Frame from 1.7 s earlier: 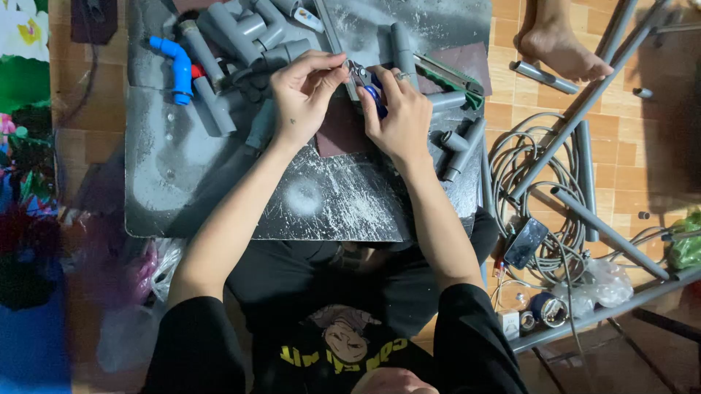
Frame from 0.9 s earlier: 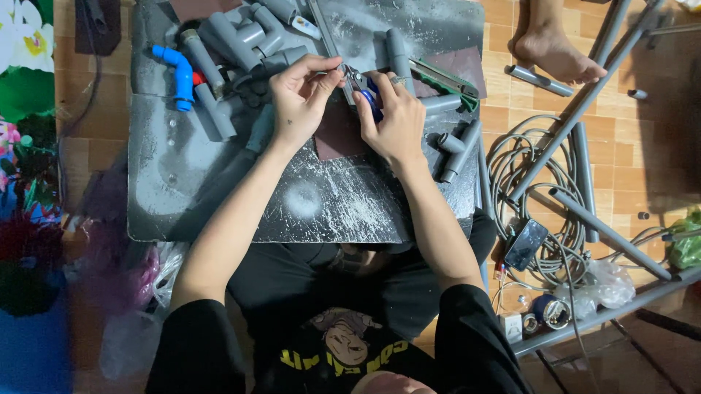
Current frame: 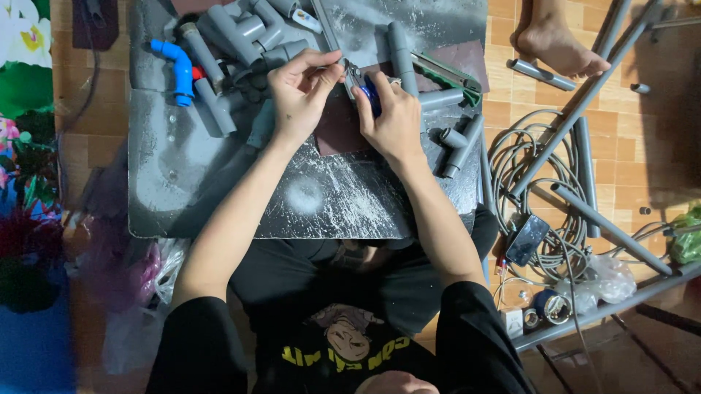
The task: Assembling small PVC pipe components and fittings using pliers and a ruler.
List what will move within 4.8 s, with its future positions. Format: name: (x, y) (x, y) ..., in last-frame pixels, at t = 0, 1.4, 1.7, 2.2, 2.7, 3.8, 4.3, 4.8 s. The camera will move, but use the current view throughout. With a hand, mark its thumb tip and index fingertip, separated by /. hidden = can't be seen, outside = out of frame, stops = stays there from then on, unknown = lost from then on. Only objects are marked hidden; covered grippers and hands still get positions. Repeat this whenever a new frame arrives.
blue-handled cutting pliers: (366, 90) (368, 87) (369, 86) (367, 87) (369, 88) (371, 86) (376, 86) (392, 92)
small gray PVC ring: (343, 63) (346, 63) (348, 63) (346, 62) (346, 62) (347, 62) (350, 65) (356, 81)
left hand: (338, 67)/(340, 55) (340, 68)/(341, 56) (341, 67)/(344, 55) (339, 68)/(342, 55) (339, 66)/(344, 52) (339, 66)/(339, 61) (338, 67)/(342, 57) (348, 77)/(350, 72)
right hand: (356, 91)/(368, 80) (357, 88)/(370, 65) (357, 88)/(370, 65) (357, 89)/(368, 67) (359, 87)/(367, 69) (362, 88)/(370, 65) (366, 86)/(374, 65) (357, 94)/(376, 74)

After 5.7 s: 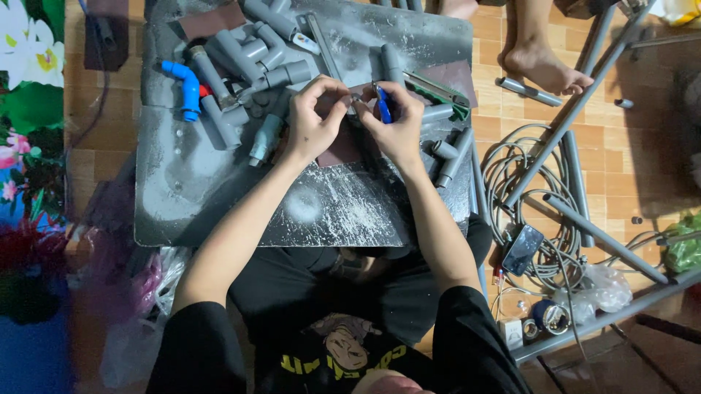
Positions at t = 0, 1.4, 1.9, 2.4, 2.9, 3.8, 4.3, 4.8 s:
blue-handled cutting pliers: (382, 103) (388, 99) (388, 98) (383, 101) (380, 103) (389, 99) (393, 94) (370, 103)
small gray PVC ring: (353, 98) (349, 94) (355, 94) (356, 95) (350, 98) (354, 95) (345, 84) (340, 79)
left hand: (347, 97)/(345, 95) (341, 86)/(337, 89) (338, 95)/(339, 80) (349, 95)/(341, 94) (342, 97)/(340, 96) (334, 96)/(334, 81) (352, 93)/(348, 70) (341, 87)/(339, 63)
right hand: (358, 104)/(368, 91) (365, 99)/(372, 84) (362, 101)/(370, 86) (359, 105)/(369, 89) (356, 105)/(367, 90) (362, 100)/(371, 89) (374, 88)/(375, 78) (359, 104)/(368, 81)

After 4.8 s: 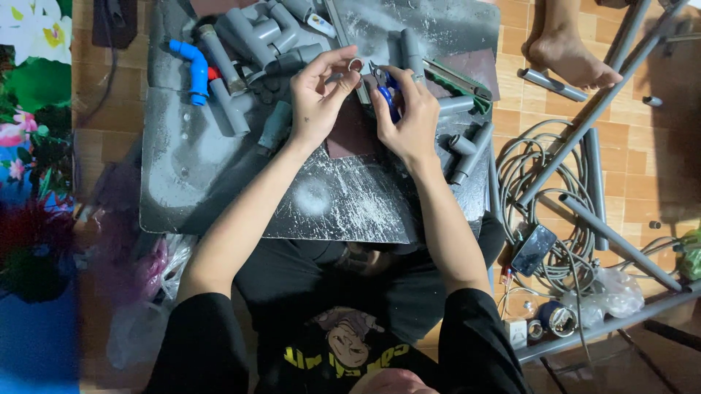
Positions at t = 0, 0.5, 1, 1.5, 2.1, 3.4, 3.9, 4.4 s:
left hand: (357, 75)/(356, 48) (356, 77)/(357, 60) (351, 75)/(358, 56) (356, 78)/(359, 62) (354, 76)/(360, 64) (348, 73)/(352, 57) (352, 75)/(353, 51) (353, 76)/(352, 50)
right hand: (374, 93)/(384, 69) (381, 90)/(390, 71) (376, 95)/(386, 78) (373, 94)/(386, 71) (372, 93)/(386, 70) (373, 89)/(385, 69) (374, 99)/(361, 97) (370, 98)/(363, 108)

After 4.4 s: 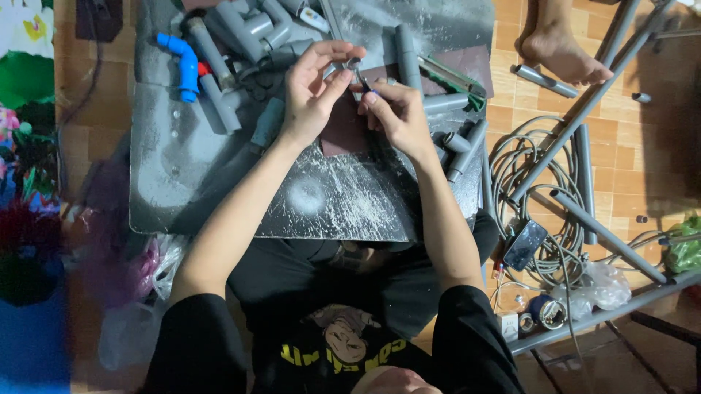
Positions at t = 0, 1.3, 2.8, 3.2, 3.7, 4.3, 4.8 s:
left hand: (349, 73)/(349, 46) (348, 74)/(349, 49) (346, 72)/(344, 55) (346, 73)/(339, 57) (345, 73)/(346, 61) stops

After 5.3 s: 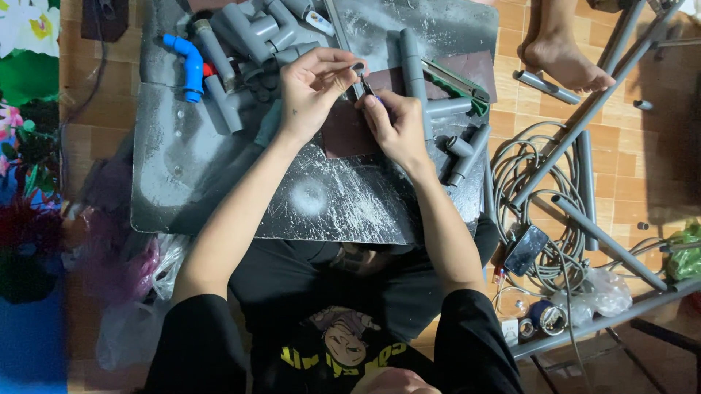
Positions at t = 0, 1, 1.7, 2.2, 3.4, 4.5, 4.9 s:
blue-handled cutting pliers: (372, 98) (368, 101) (367, 100) (371, 98) (375, 109) (387, 123) (387, 123)
small gray PVC ring: (358, 68) (355, 71) (355, 72) (358, 70) (355, 86) (374, 91) (371, 93)
left hand: (354, 72)/(351, 60) (353, 74)/(349, 53) (354, 75)/(348, 54) (355, 73)/(352, 59) (365, 90)/(359, 72) (372, 94)/(376, 80) (364, 92)/(377, 77)
right hand: (366, 97)/(361, 112) (366, 100)/(357, 110) (364, 99)/(358, 111) (372, 92)/(359, 105) (373, 100)/(375, 86) (381, 91)/(376, 87) (373, 97)/(374, 92)

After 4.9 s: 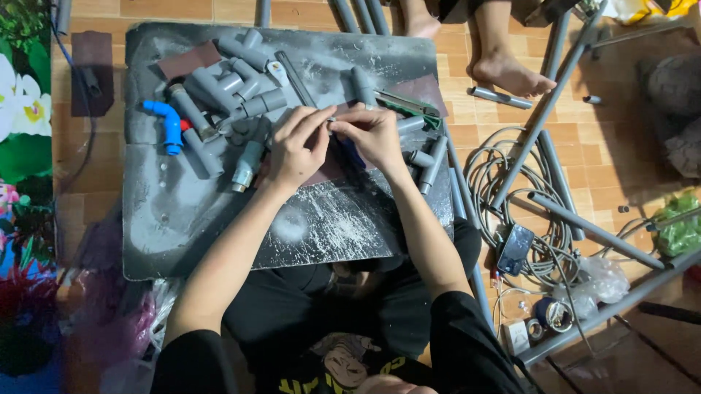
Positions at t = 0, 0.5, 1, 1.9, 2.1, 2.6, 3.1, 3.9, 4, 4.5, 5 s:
left hand: (323, 122)/(331, 107) (319, 125)/(328, 115) (321, 122)/(324, 114) (316, 123)/(324, 110) (318, 124)/(325, 108) (318, 128)/(331, 103) (322, 125)/(319, 98) (322, 120)/(320, 97) (320, 121)/(322, 104) (315, 118)/(315, 111) (312, 123)/(318, 116)

